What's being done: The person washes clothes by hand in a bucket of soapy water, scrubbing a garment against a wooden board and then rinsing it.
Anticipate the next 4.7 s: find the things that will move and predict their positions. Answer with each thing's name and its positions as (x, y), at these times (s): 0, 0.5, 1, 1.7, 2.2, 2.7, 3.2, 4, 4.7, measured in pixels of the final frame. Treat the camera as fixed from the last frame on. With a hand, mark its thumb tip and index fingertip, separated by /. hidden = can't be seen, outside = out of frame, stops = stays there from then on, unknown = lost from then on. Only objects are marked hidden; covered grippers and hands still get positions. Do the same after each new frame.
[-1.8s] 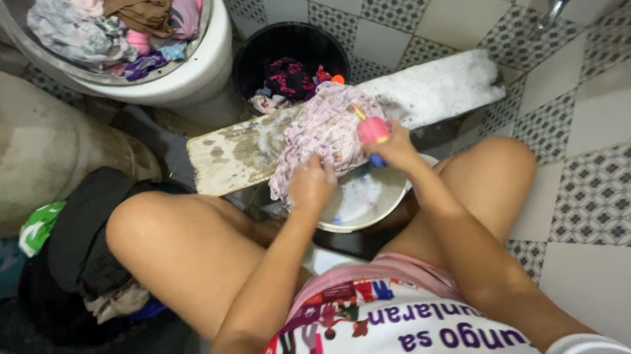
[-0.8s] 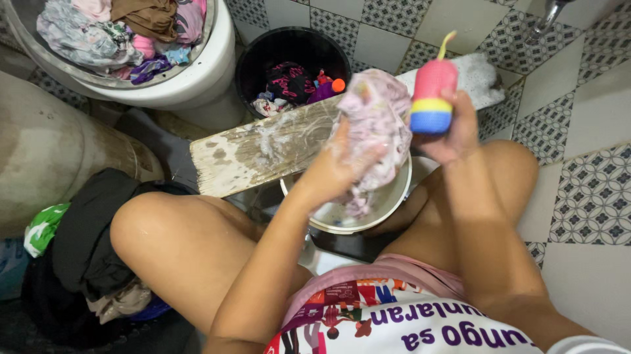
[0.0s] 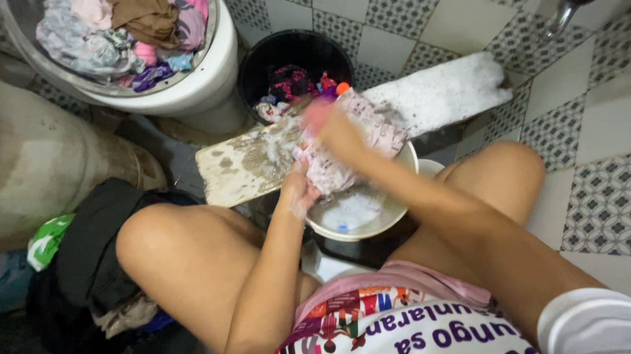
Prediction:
pale pink patterned garment: (345, 149) (343, 146) (345, 161) (363, 149) (341, 151) (345, 147) (348, 147) (376, 188) (344, 150)
pink, yellow and blue scrub sponge: (319, 118) (336, 129) (403, 153) (443, 85) (373, 113) (361, 110) (396, 135) (465, 125) (383, 81)
left hand: (303, 158)/(310, 147) (303, 156)/(312, 153) (314, 140)/(333, 127) (316, 154)/(329, 149) (298, 160)/(302, 160) (304, 159)/(307, 162) (299, 150)/(310, 148) (347, 156)/(378, 150) (294, 155)/(299, 156)
right hand: (318, 126)/(313, 122) (330, 133)/(323, 124) (416, 154)/(394, 137) (462, 87)/(435, 74) (356, 119)/(353, 105) (353, 119)/(353, 113) (394, 131)/(401, 126) (488, 137)/(455, 105) (324, 129)/(321, 117)

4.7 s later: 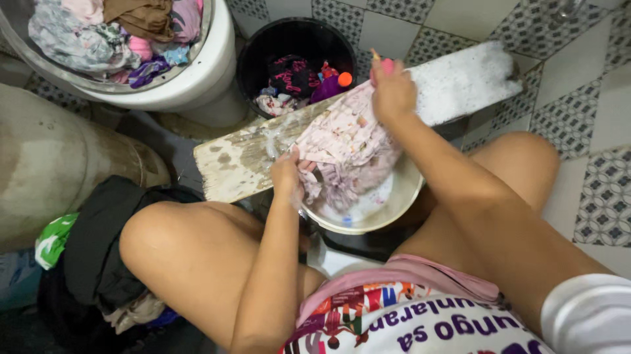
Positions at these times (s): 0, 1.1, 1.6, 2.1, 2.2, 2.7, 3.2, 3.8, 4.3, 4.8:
pale pink patterned garment: (345, 145) (342, 137) (342, 137) (351, 139) (342, 142) (355, 122) (336, 133) (350, 144) (379, 159) (353, 140)
pink, yellow and blue scrub sponge: (384, 72) (397, 113) (396, 129) (402, 76) (375, 79) (330, 133) (363, 124) (404, 138) (483, 142) (316, 131)
left hand: (294, 151)/(299, 152) (290, 150)/(301, 154) (301, 144)/(280, 150) (295, 139)/(296, 150) (290, 140)/(289, 144) (298, 148)/(302, 147) (302, 148)/(305, 145) (319, 143)/(335, 143) (377, 189)/(372, 132) (307, 158)/(306, 150)
right hand: (324, 124)/(320, 112) (380, 125)/(384, 104) (383, 133)/(387, 127) (388, 83)/(405, 57) (363, 89)/(381, 65) (352, 128)/(348, 117) (347, 151)/(341, 128) (404, 142)/(394, 133) (491, 141)/(461, 112) (325, 130)/(339, 98)

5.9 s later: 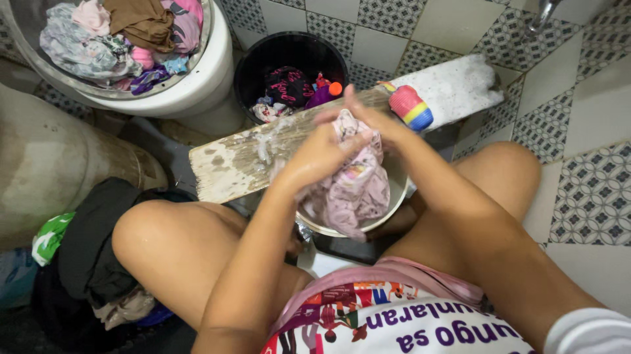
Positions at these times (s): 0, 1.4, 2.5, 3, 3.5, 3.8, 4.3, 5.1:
pale pink patterned garment: (353, 182) (334, 167) (334, 152) (352, 142) (333, 157) stops
pink, yellow and blue scrub sponge: (410, 107) (410, 107) (363, 124) (315, 134) (343, 101) (346, 102) (326, 125) (330, 131)
left hand: (364, 136)/(364, 139) (284, 139)/(276, 143) (306, 154)/(304, 139) (305, 160)/(310, 147) (309, 160)/(303, 140) stops
right hand: (346, 94)/(331, 121) (348, 109)/(356, 115) (354, 136)/(383, 107) (342, 120)/(342, 105) (336, 116)/(334, 113) (343, 117)/(340, 108) (332, 122)/(327, 116) (328, 135)/(326, 128)

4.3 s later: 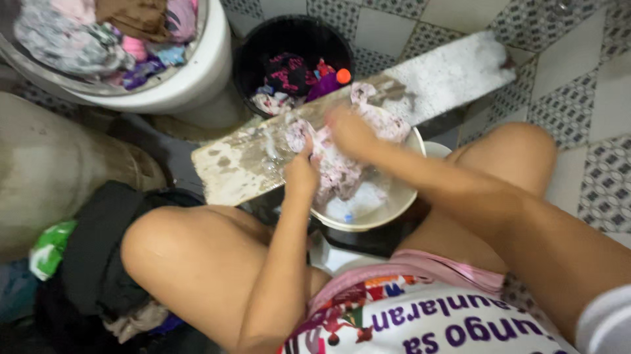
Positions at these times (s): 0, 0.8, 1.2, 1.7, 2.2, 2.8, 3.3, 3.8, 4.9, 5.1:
pale pink patterned garment: (345, 152) (345, 150) (350, 142) (349, 134) (352, 127) (348, 141) (369, 133) (342, 142) (340, 126) (329, 142)
pink, yellow and blue scrub sponge: (335, 120) (338, 126) (395, 107) (374, 162) (354, 176) (341, 118) (326, 136) (404, 87) stops
blue soap bar: hidden hidden hidden hidden hidden hidden hidden hidden (346, 159) (334, 132)
left hand: (315, 159)/(309, 138) (315, 158)/(307, 138) (317, 154)/(308, 143) (314, 147)/(307, 143) (315, 139)/(311, 144) (316, 147)/(310, 149) (316, 148)/(312, 152) (312, 141)/(306, 146) (303, 138)/(299, 145) (303, 140)/(299, 147)
right hand: (339, 116)/(334, 109) (335, 129)/(333, 122) (382, 111)/(402, 73) (358, 187)/(340, 180) (364, 177)/(336, 181) (351, 103)/(350, 103) (335, 132)/(331, 126) (367, 154)/(362, 149) (343, 161)/(334, 158) (324, 133)/(334, 110)

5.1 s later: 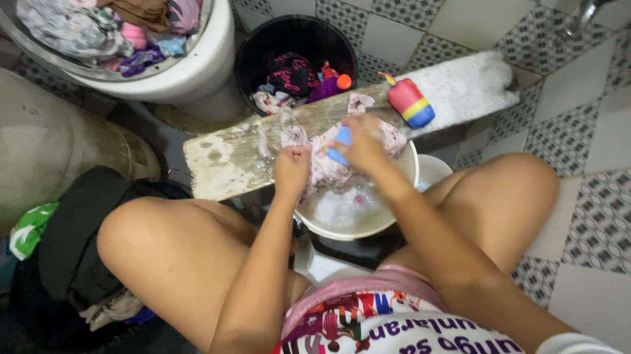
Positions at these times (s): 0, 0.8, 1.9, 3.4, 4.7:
pale pink patterned garment: (335, 152) (368, 147) (358, 151) (368, 144) (372, 145)
pink, yellow and blue scrub sponge: (411, 103) (411, 103) (411, 103) (334, 133) (327, 158)
blue soap bar: (340, 145) (330, 157) (324, 213) stops
left hand: (308, 148)/(304, 155) (310, 153)/(307, 158) (322, 153)/(318, 161) (315, 162)/(304, 162) (314, 164)/(308, 165)
right hand: (330, 143)/(343, 121) (335, 167)/(328, 140) (318, 198)/(312, 198) (350, 122)/(347, 117) (347, 139)/(352, 124)

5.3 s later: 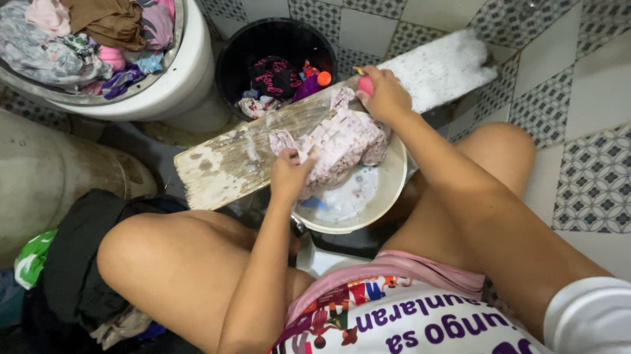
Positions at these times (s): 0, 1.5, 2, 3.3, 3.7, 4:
pale pink patterned garment: (343, 143) (336, 145) (353, 131) (332, 156) (351, 143) (325, 154)
pink, yellow and blue scrub sponge: (367, 87) (391, 96) (311, 126) (348, 95) (292, 140) (348, 95)
left hand: (313, 158)/(298, 155) (297, 147)/(288, 155) (300, 154)/(295, 149) (278, 138)/(277, 139) (292, 153)/(285, 152) (288, 156)/(283, 147)
right hand: (361, 92)/(366, 66) (339, 101)/(344, 80) (317, 117)/(316, 110) (339, 109)/(355, 75) (296, 134)/(294, 123) (323, 119)/(330, 116)

